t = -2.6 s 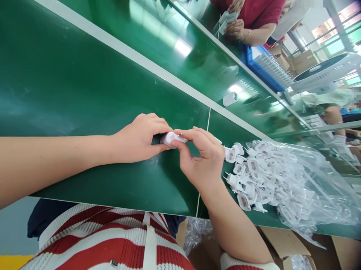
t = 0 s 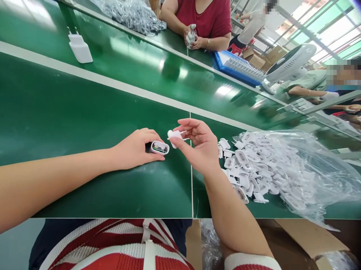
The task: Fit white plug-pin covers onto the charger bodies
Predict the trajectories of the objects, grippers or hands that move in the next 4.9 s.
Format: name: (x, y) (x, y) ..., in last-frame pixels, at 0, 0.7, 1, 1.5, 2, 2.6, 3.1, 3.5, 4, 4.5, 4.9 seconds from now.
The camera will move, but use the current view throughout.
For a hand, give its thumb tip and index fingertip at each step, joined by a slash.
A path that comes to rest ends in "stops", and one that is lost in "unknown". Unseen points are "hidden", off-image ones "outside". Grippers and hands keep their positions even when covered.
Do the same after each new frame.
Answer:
white charger body: (159, 148) (153, 148) (151, 148) (151, 148) (152, 149) (150, 148) (152, 148) (150, 149) (155, 137) (158, 145) (156, 150)
white plug-pin cover: (175, 137) (160, 144) (157, 145) (157, 145) (157, 146) (157, 145) (158, 145) (158, 146) (156, 125) (162, 128) (161, 133)
left hand: (167, 160)/(165, 150) (164, 157)/(162, 152) (163, 156)/(162, 153) (162, 155)/(161, 154) (161, 156)/(159, 154) (162, 157)/(160, 153) (161, 157)/(159, 155) (162, 156)/(158, 155) (167, 147)/(164, 143) (166, 141)/(164, 149) (159, 133)/(171, 139)
right hand: (171, 139)/(178, 125) (162, 144)/(159, 141) (159, 145)/(156, 142) (159, 146)/(153, 144) (159, 146)/(154, 144) (157, 147)/(154, 144) (158, 147)/(156, 145) (155, 148)/(155, 146) (154, 155)/(168, 123) (160, 152)/(166, 136) (155, 158)/(169, 145)

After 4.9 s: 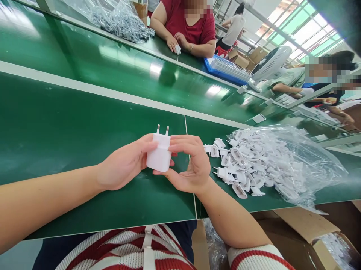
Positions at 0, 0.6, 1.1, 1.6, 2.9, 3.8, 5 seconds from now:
white charger body: (159, 158) (157, 162) (161, 168) (162, 166) (161, 160) (170, 158) (162, 160)
white plug-pin cover: (161, 140) (161, 142) (167, 153) (166, 150) (165, 143) (170, 133) (167, 140)
left hand: (159, 140)/(171, 145) (161, 146)/(168, 144) (168, 161)/(172, 150) (166, 157)/(171, 147) (166, 148)/(170, 139) (173, 174)/(175, 140) (170, 160)/(173, 149)
right hand: (158, 165)/(170, 152) (155, 170)/(168, 157) (163, 155)/(175, 153) (174, 150)/(177, 149) (168, 161)/(173, 140) (171, 162)/(185, 139) (166, 168)/(186, 154)

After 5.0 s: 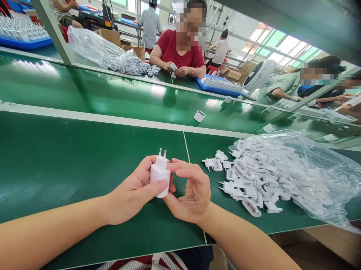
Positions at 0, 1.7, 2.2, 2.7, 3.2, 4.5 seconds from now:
white charger body: (160, 181) hidden (110, 101) stops
white plug-pin cover: (161, 162) hidden (106, 94) (106, 94) (106, 94) hidden
white charger body: (199, 116) (199, 116) (176, 106) (169, 171) (155, 177) (149, 177)
white plug-pin cover: hidden (200, 147) (193, 148) (186, 147) (162, 173) (158, 174)
right hand: (165, 188)/(178, 174) (198, 150)/(193, 147) (201, 144)/(190, 141) (189, 149)/(183, 144) (169, 172)/(162, 169) (166, 170)/(158, 171)

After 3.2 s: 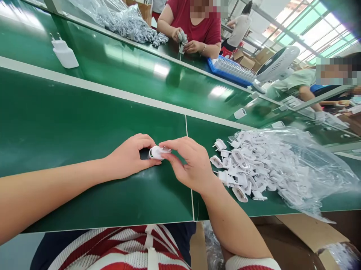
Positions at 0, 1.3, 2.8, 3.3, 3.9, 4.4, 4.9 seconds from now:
white charger body: (152, 154) (146, 153) hidden hidden (11, 34) stops
white plug-pin cover: (160, 152) (155, 153) hidden hidden hidden outside outside
white charger body: (240, 113) (240, 113) (240, 113) (221, 127) (182, 155) (158, 152) (153, 152)
white plug-pin cover: hidden hidden (223, 135) (221, 134) (233, 140) (178, 133) (158, 144)
right hand: (167, 152)/(160, 148) (164, 150)/(155, 150) (195, 135)/(194, 124) (192, 129)/(193, 116) (200, 135)/(193, 130) (174, 132)/(172, 129) (161, 148)/(163, 142)

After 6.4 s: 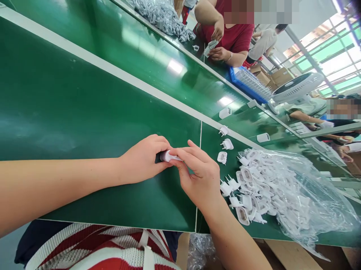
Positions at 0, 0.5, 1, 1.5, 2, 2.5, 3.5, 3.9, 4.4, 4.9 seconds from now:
white charger body: (162, 157) (166, 156) (188, 157) (166, 63) (162, 54) stops
white plug-pin cover: (170, 156) (178, 155) (192, 145) (164, 51) (160, 41) stops
white charger body: (225, 113) (225, 113) (225, 113) (225, 113) (211, 92) (193, 141) (169, 159) (168, 160) (166, 161) (183, 164)
white plug-pin cover: (222, 157) (222, 157) (216, 154) (209, 150) (210, 153) (212, 147) (178, 159) (177, 159) (175, 159) (185, 154)
left hand: (175, 162)/(173, 159) (176, 162)/(177, 155) (183, 153)/(175, 140) (165, 67)/(147, 57) (208, 105)/(198, 88) (186, 146)/(183, 131) (179, 166)/(176, 160) (178, 165)/(176, 160) (177, 165)/(175, 161) (183, 170)/(180, 161)
right hand: (179, 157)/(167, 154) (176, 157)/(179, 137) (216, 159)/(218, 150) (203, 150)/(209, 143) (202, 157)/(207, 150) (208, 148)/(207, 139) (186, 159)/(179, 154) (184, 159)/(176, 153) (180, 156)/(174, 155) (181, 165)/(185, 150)

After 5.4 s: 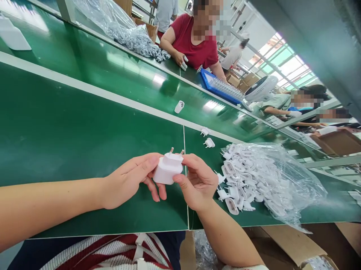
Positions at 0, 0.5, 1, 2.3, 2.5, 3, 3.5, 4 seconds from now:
white charger body: (167, 173) (165, 166) (164, 162) (112, 68) stops
white plug-pin cover: (174, 159) (173, 156) (162, 146) (110, 57) (110, 57) (110, 57) (110, 57) hidden
white charger body: (179, 106) (179, 106) (179, 106) (163, 117) (168, 154) (166, 156) (158, 157) (155, 157)
white plug-pin cover: (209, 143) (209, 143) (209, 143) (187, 141) (187, 140) (169, 151) (164, 156) (164, 156)
left hand: (167, 157)/(177, 170) (169, 173)/(174, 165) (168, 155)/(165, 154) (160, 119)/(162, 114) (161, 156)/(165, 147) (166, 163)/(163, 156) stops
right hand: (174, 174)/(175, 160) (174, 172)/(185, 151) (158, 169)/(168, 145) (187, 143)/(186, 137) (194, 138)/(186, 136) (170, 152)/(170, 147) (169, 155)/(163, 153) (168, 155)/(162, 153)

